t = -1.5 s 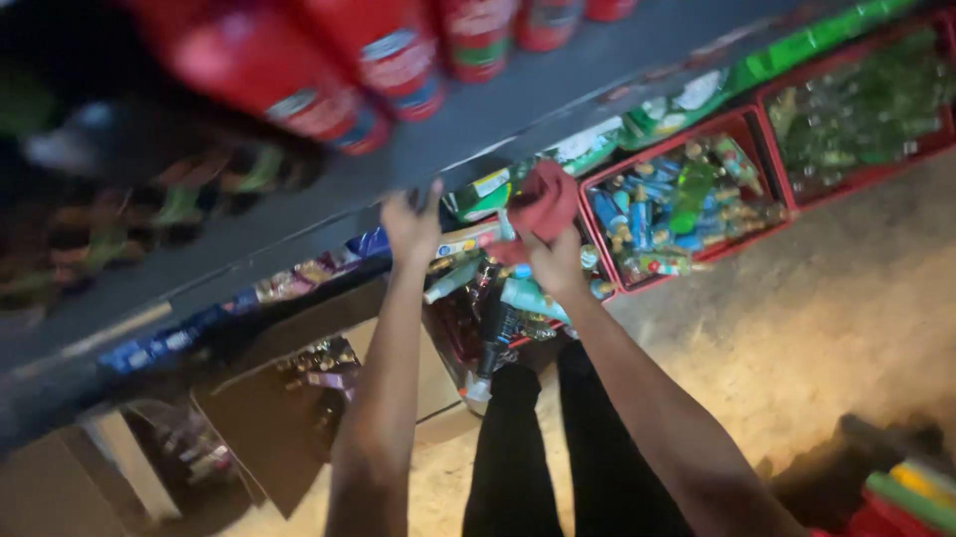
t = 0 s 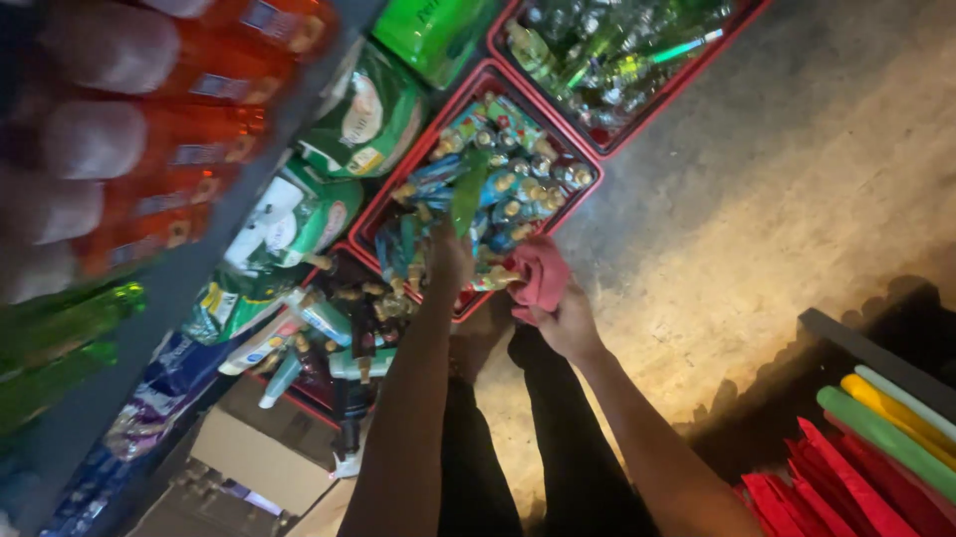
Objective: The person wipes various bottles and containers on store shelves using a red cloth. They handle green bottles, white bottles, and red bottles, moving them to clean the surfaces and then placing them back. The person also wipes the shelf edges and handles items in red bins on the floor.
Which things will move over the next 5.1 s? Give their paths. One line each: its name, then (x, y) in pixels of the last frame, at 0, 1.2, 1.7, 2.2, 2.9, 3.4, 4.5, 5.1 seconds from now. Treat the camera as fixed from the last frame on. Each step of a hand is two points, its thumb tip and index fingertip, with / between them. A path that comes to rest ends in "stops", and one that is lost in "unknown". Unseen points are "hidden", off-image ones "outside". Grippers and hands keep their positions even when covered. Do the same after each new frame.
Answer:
red cloth: (539, 276) (479, 522) outside outside outside outside outside outside
green bottle with green cap: (468, 194) outside outside outside outside outside outside outside
left hand: (469, 240)/(453, 220) outside/(364, 530) outside outside outside outside outside outside
right hand: (523, 294)/(527, 261) (447, 536)/(443, 456) outside outside outside outside outside outside

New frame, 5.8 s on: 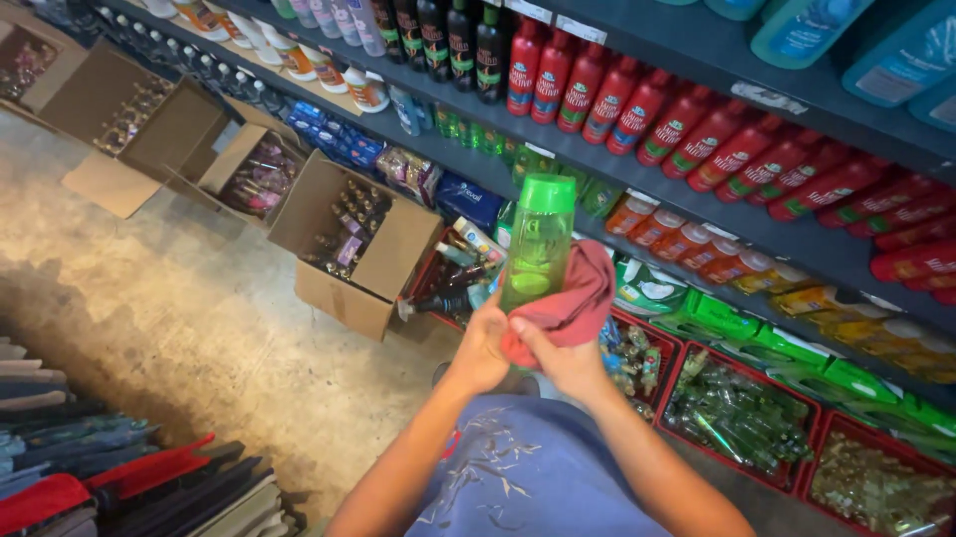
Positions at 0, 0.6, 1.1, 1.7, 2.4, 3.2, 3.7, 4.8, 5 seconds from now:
red cloth: (571, 303) (516, 299) (452, 340) (480, 301) (496, 211) (495, 191) (510, 189) (531, 212) (516, 214)
green bottle with green cap: (538, 246) (484, 294) (421, 325) (456, 288) (471, 199) (477, 182) (506, 176) (489, 162) (490, 166)
left hand: (502, 317)/(524, 315) (476, 343)/(480, 326) (407, 369)/(419, 338) (446, 324)/(451, 292) (460, 218)/(460, 190) (472, 190)/(476, 171) (499, 183)/(495, 166) (500, 168)/(492, 154) (502, 170)/(495, 156)
right hand: (512, 316)/(522, 309) (479, 300)/(518, 251) (424, 357)/(447, 301) (435, 303)/(465, 260) (462, 214)/(480, 191) (474, 195)/(483, 182) (502, 189)/(509, 182) (523, 209)/(546, 210) (508, 210)/(531, 211)

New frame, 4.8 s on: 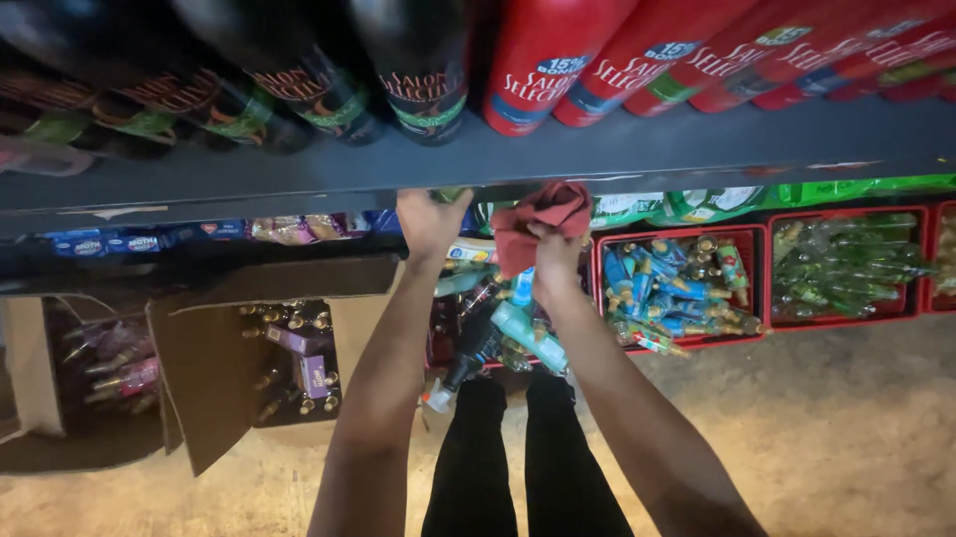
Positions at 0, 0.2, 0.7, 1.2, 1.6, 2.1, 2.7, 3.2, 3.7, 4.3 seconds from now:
red cloth: (541, 224) (520, 235) (535, 213) (532, 215) (596, 210) (550, 209) (552, 354) outside outside outside
left hand: (469, 193)/(447, 178) (472, 190)/(448, 173) (476, 191)/(471, 189) (481, 186)/(467, 177) (483, 186)/(463, 172) (482, 189)/(453, 171) (495, 415)/(473, 380) outside outside outside
right hand: (529, 227)/(559, 208) (506, 238)/(536, 219) (515, 212)/(544, 189) (529, 204)/(552, 183) (588, 191)/(617, 169) (548, 176)/(569, 157) (553, 382)/(564, 328) outside outside outside

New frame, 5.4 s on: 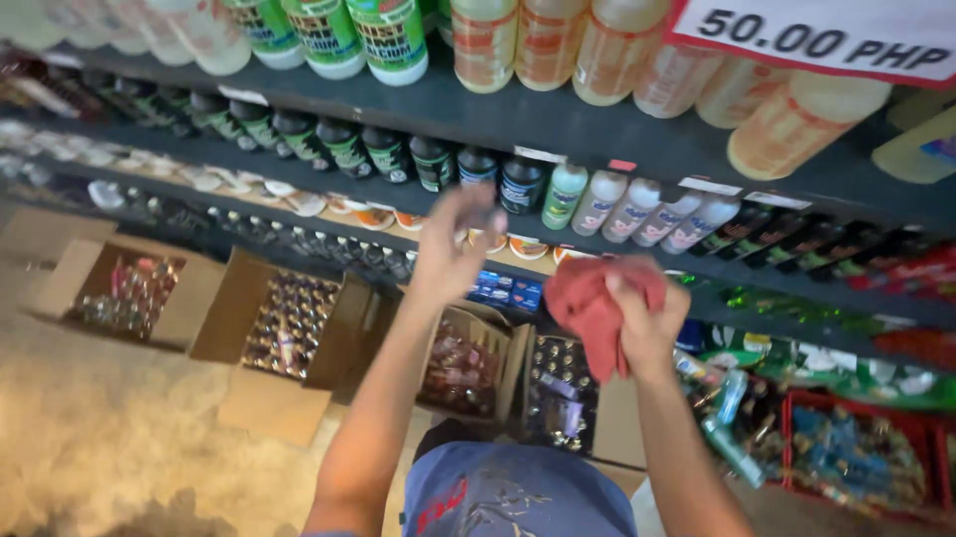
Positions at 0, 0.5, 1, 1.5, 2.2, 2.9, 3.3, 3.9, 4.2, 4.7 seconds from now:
red cloth: (597, 306) (521, 133) (554, 100) (600, 100) (632, 107) (620, 108) (634, 146) (635, 126) (619, 113) (683, 135)
pale yellow spray bottle with orange label and barcode: (484, 37) (476, 21) (490, 19) (479, 6) (478, 10) (480, 17) (479, 20) (482, 22) (480, 28) (484, 33)
left hand: (506, 222)/(490, 194) (508, 86)/(445, 12) (504, 87)/(460, 18) (502, 84)/(447, 9) stops
right hand: (605, 273)/(614, 285) (530, 84)/(570, 30) (552, 24)/outside (620, 44)/outside (601, 35)/outside (608, 25)/outside (629, 87)/(656, 16) (623, 63)/(668, 6) (598, 43)/(679, 23) (665, 76)/(707, 102)

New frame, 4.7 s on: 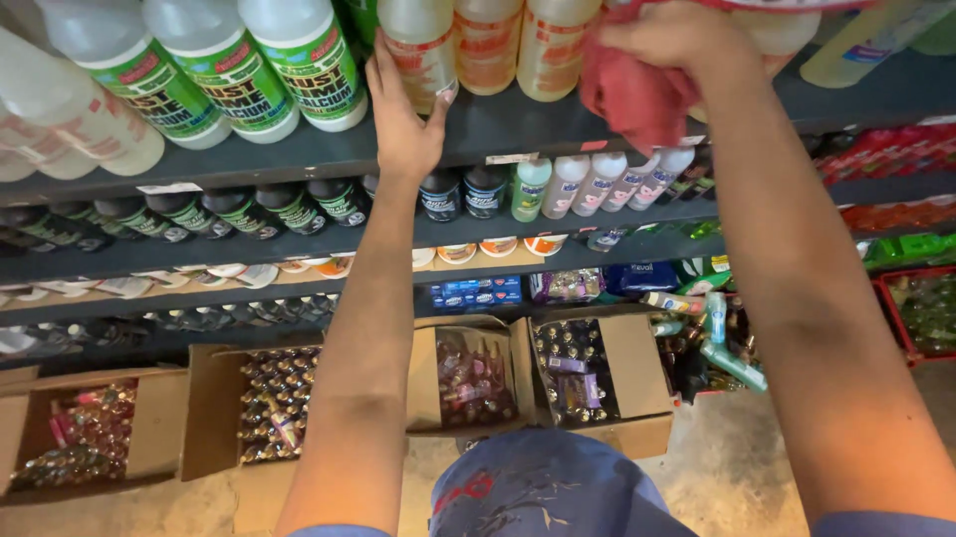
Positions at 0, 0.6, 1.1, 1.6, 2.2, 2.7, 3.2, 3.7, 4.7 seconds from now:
red cloth: (635, 90) (606, 100) (661, 155) (779, 124) (773, 147) (728, 157) (748, 167) (767, 120) (761, 116)
pale yellow spray bottle with orange label and barcode: (420, 45) (418, 34) (419, 20) stops
yellow spray bottle with orange label: (765, 48) (765, 48) (765, 48) (765, 48) (763, 42) (759, 33) (762, 49) (764, 33) (787, 26)
left hand: (446, 98)/(384, 33) (443, 92)/(381, 32) (482, 97)/(414, 36) (685, 100)/(666, 26) (730, 102)/(708, 59) (718, 97)/(703, 60) (734, 112)/(692, 57) (759, 93)/(718, 41) (744, 92)/(720, 49)
right hand: (604, 39)/(646, 53) (596, 37)/(621, 20) (666, 90)/(675, 66) (787, 49)/(843, 1) (757, 83)/(816, 25) (718, 83)/(777, 37) (724, 103)/(773, 63) (772, 32)/outside (760, 33)/outside

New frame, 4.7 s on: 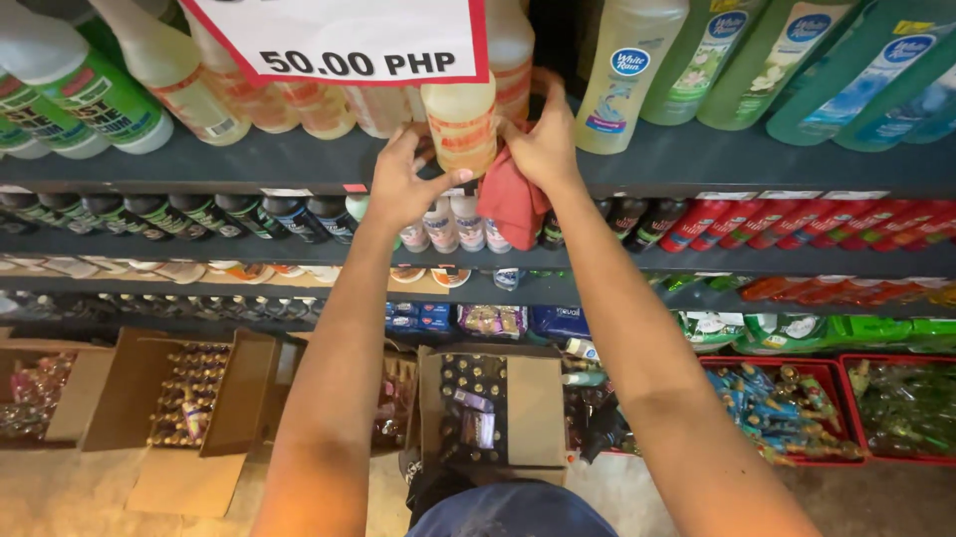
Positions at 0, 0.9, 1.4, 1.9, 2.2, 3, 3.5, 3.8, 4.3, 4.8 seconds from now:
red cloth: (512, 197) (496, 218) (371, 192) (406, 147) (390, 143) (381, 133) (373, 188) (382, 188) (401, 177) (406, 184)
yellow spray bottle with orange label: (462, 122) (457, 128) (429, 117) stops
pale pink spray bottle with red label: (379, 106) (379, 106) (379, 106) (388, 67) (376, 62) (354, 109) (353, 115) (361, 117) (371, 111) (384, 109)
left hand: (465, 176)/(444, 134) (475, 180)/(448, 132) (353, 168)/(322, 112) (348, 185)/(330, 119) (348, 185)/(332, 121) (343, 178)/(310, 116) (346, 169)/(309, 124) (350, 165)/(313, 131) (349, 164)/(325, 138) (358, 162)/(340, 134)
right hand: (499, 121)/(531, 73) (497, 155)/(529, 123) (348, 96)/(367, 63) (368, 37)/outside (343, 26)/outside (330, 61)/(318, 37) (315, 100)/(351, 92) (329, 102)/(368, 98) (358, 98)/(394, 83) (380, 93)/(399, 83)

